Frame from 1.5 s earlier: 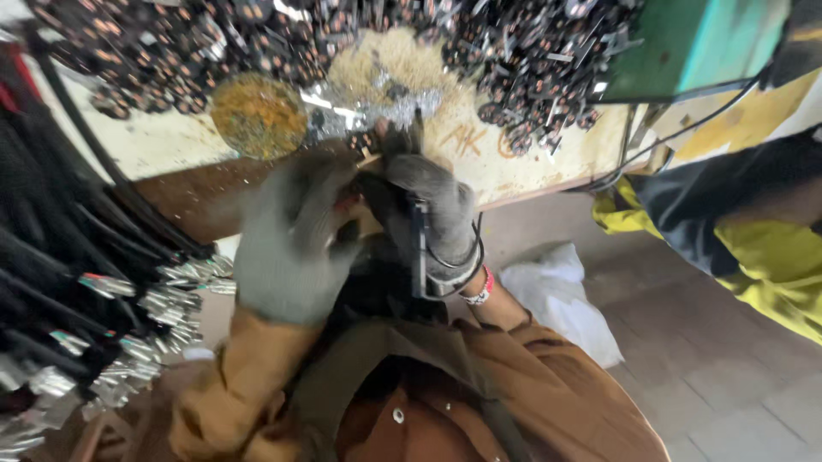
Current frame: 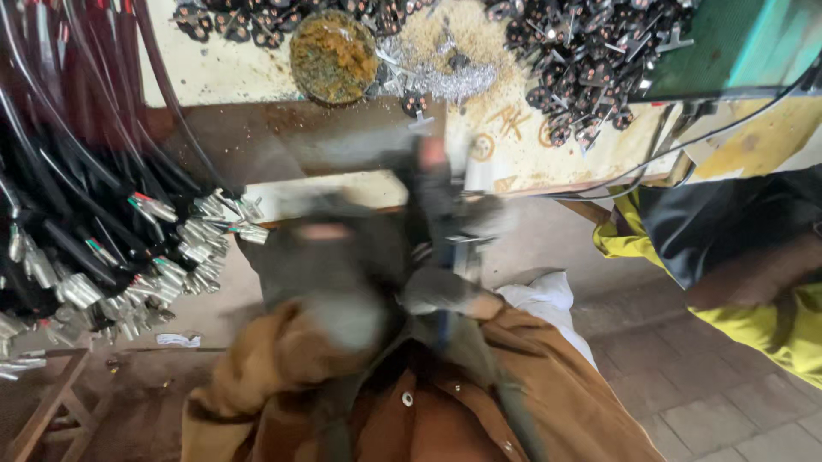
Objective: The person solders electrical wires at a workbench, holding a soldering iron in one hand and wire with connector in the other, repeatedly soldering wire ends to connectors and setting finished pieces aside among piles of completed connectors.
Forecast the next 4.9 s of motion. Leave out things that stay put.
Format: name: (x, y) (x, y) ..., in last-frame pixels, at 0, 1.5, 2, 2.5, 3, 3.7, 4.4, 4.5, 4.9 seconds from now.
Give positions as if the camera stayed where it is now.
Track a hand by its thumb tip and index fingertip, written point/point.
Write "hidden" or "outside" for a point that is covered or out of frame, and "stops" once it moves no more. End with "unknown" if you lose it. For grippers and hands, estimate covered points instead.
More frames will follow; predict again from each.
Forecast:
blue-handled soldering iron: (452, 257) (469, 235) (453, 221) (471, 208) (459, 175) (455, 191) (445, 230) (445, 233) (448, 227)
black cable with red and green wires: hidden (385, 214) (377, 203) (400, 211) (286, 113) (376, 167) (382, 168) stops
round black connector: (414, 104) (414, 104) (414, 104) (414, 104) (414, 108) (393, 143) stops
left hand: (356, 235)/(367, 226) (365, 215)/(366, 200) (361, 205)/(359, 195) (391, 216)/(385, 212) (308, 113)/(294, 108) (376, 175)/(375, 156) (387, 172)/(380, 166) (390, 176)/(382, 168) (390, 179)/(379, 168)
right hand: (440, 186)/(438, 173) (394, 230)/(450, 202) (394, 204)/(435, 175) (412, 209)/(418, 188) (412, 139)/(449, 126) (409, 194)/(446, 178) (419, 218)/(426, 203) (426, 212)/(425, 204) (423, 223)/(431, 197)

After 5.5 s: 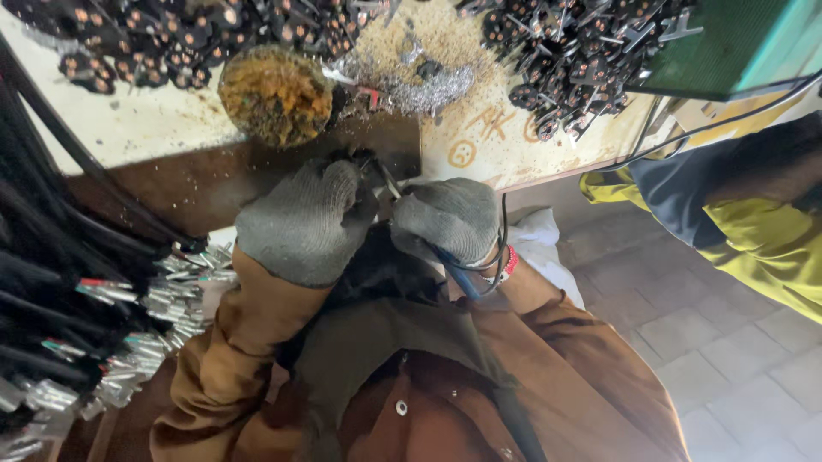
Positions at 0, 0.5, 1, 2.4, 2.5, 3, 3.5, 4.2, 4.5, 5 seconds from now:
blue-handled soldering iron: (425, 234) (419, 225) (434, 225) (426, 227) (438, 225) (475, 214) (513, 237) (475, 188) (421, 226) (447, 210)
black cable with red and green wires: (358, 186) (356, 180) (358, 181) (356, 181) (353, 178) (339, 189) (356, 188) (343, 194) (344, 182) (359, 191)
round black connector: (363, 159) (363, 154) (364, 159) (362, 155) (361, 155) (351, 168) (370, 169) (357, 165) (350, 165) (340, 153)
left hand: (364, 202)/(352, 194) (368, 197)/(350, 180) (367, 199)/(352, 190) (368, 192)/(348, 187) (364, 186)/(347, 183) (351, 190)/(342, 182) (364, 191)/(352, 187) (353, 184)/(339, 178) (342, 189)/(332, 180) (338, 209)/(341, 202)
right hand: (404, 232)/(404, 226) (395, 225)/(398, 201) (405, 217)/(403, 208) (405, 223)/(408, 205) (414, 221)/(425, 195) (428, 199)/(442, 174) (425, 176)/(436, 160) (408, 174)/(413, 132) (371, 220)/(394, 192) (389, 196)/(395, 174)

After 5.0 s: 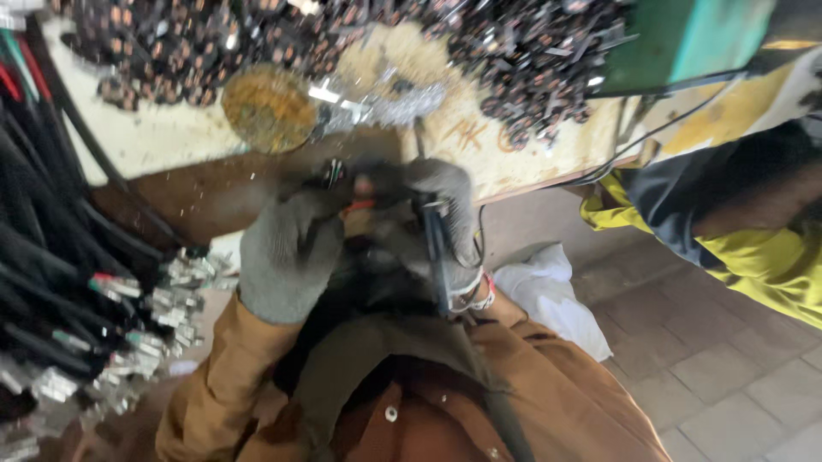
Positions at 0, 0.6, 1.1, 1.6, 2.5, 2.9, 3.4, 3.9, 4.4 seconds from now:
blue-handled soldering iron: (430, 216) (427, 211) (433, 205) (499, 217) (416, 222) (416, 210) (417, 212) (427, 208) (424, 248)
black cable with red and green wires: (349, 204) (346, 204) (354, 202) (239, 165) (353, 218) (350, 194) stops
round black connector: (333, 172) (338, 174) (340, 172) (207, 147) (354, 184) stops
left hand: (332, 224)/(335, 217) (334, 215)/(331, 204) (339, 213)/(339, 200) (263, 188)/(252, 180) (342, 225)/(347, 208) (345, 202)/(337, 193) (344, 203)/(335, 179) (343, 199)/(339, 182) (345, 204)/(343, 188)
right hand: (376, 206)/(380, 185) (374, 225)/(383, 196) (370, 206)/(376, 186) (420, 189)/(443, 172) (380, 205)/(383, 185) (366, 208)/(385, 180) (365, 212)/(383, 176) (379, 218)/(398, 189) (397, 250)/(403, 227)

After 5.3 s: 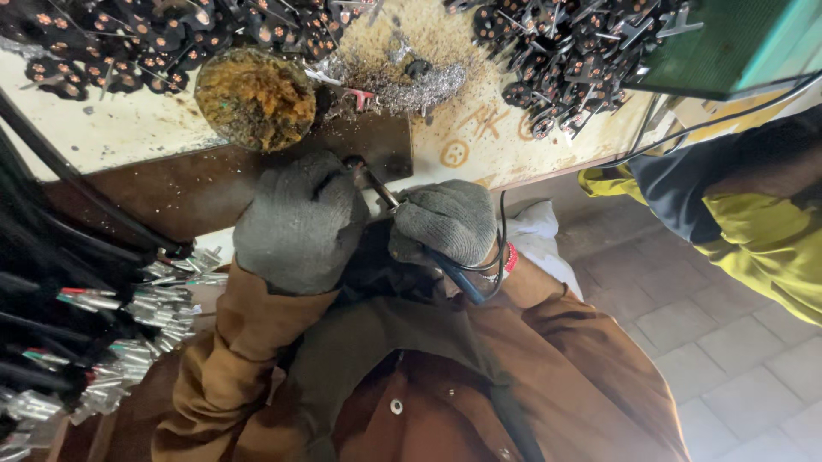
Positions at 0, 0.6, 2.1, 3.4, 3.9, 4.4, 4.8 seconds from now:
blue-handled soldering iron: (419, 237) (425, 221) (535, 253) (411, 205) (521, 255) (463, 187) (417, 205)
black cable with red and green wires: (338, 180) (350, 167) (311, 168) (313, 169) (319, 183) (348, 181) (332, 190)
round black connector: (353, 166) (353, 156) (332, 171) (321, 159) (327, 170) (358, 172) (357, 157)
left hand: (355, 203)/(349, 179) (354, 195)/(345, 175) (330, 187)/(324, 175) (320, 188)/(307, 179) (327, 187)/(318, 186) (351, 187)/(348, 179) (329, 219)/(307, 183)
right hand: (397, 243)/(399, 227) (401, 224)/(401, 200) (467, 202)/(483, 190) (385, 174)/(387, 157) (459, 201)/(469, 179) (413, 168)/(410, 160) (379, 171)/(399, 162)

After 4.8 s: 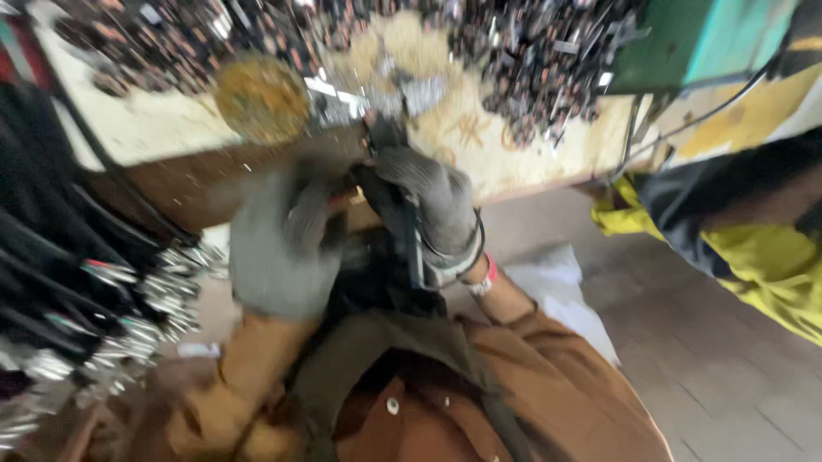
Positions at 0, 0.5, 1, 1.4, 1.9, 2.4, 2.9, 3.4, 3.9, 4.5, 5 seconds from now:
blue-handled soldering iron: (411, 212) (475, 175) (470, 176) (476, 216) (419, 229) (431, 218) (425, 240) (476, 226) (450, 214) (439, 200) (444, 195)
black cable with red and green wires: (103, 160) (163, 215) (228, 273) (282, 321) (341, 230) (349, 224) (322, 228) (351, 231) (370, 229) (221, 150) (283, 206)
left hand: (333, 229)/(313, 195) (326, 243)/(284, 193) (107, 156)/(37, 119) (249, 318)/(251, 279) (330, 251)/(329, 244) (340, 240)/(338, 229) (326, 238)/(328, 227) (343, 241)/(341, 234) (362, 238)/(357, 233) (240, 134)/(225, 131) (286, 190)/(272, 174)
right hand: (377, 182)/(392, 170) (444, 141)/(464, 120) (430, 140)/(436, 136) (414, 179)/(406, 170) (390, 211)/(400, 182) (361, 220)/(383, 190) (362, 240)/(374, 221) (395, 216)/(426, 177) (377, 235)/(413, 199) (388, 173)/(411, 164) (394, 170)/(404, 162)

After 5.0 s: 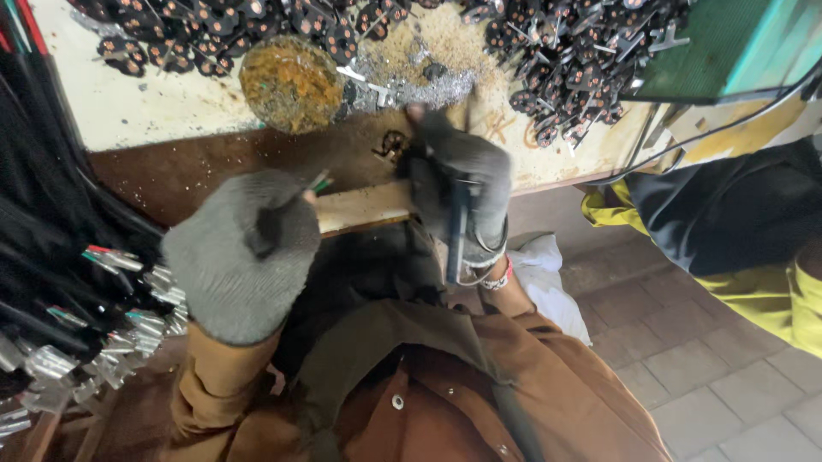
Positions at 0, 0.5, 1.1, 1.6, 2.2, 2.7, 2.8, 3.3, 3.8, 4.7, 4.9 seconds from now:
blue-handled soldering iron: (461, 190) (467, 237) (425, 242) (430, 228) (436, 225) (438, 229) (478, 205) (525, 256) (473, 198) (440, 222) (444, 224)
black cable with red and green wires: (302, 196) (351, 175) (358, 178) (355, 177) (360, 179) (363, 177) (359, 179) (346, 193) (361, 191) (347, 203) (352, 183)
round black connector: (394, 144) (371, 156) (370, 156) (368, 155) (370, 156) (370, 158) (371, 156) (367, 168) (379, 167) (354, 159) (356, 162)
left hand: (306, 180)/(293, 163) (354, 177)/(354, 165) (363, 184)/(362, 164) (364, 178)/(357, 167) (366, 185)/(362, 168) (362, 191)/(361, 176) (364, 185)/(366, 166) (365, 185)/(364, 174) (370, 191)/(364, 192) (353, 211)/(331, 179) (347, 222)/(357, 193)
right hand: (410, 161)/(422, 154) (426, 233)/(430, 197) (402, 238)/(403, 224) (397, 221)/(407, 201) (399, 230)/(408, 200) (419, 235)/(424, 216) (455, 221)/(450, 206) (425, 227)/(433, 210) (424, 186)/(436, 176) (373, 207)/(393, 191) (381, 212)/(405, 191)

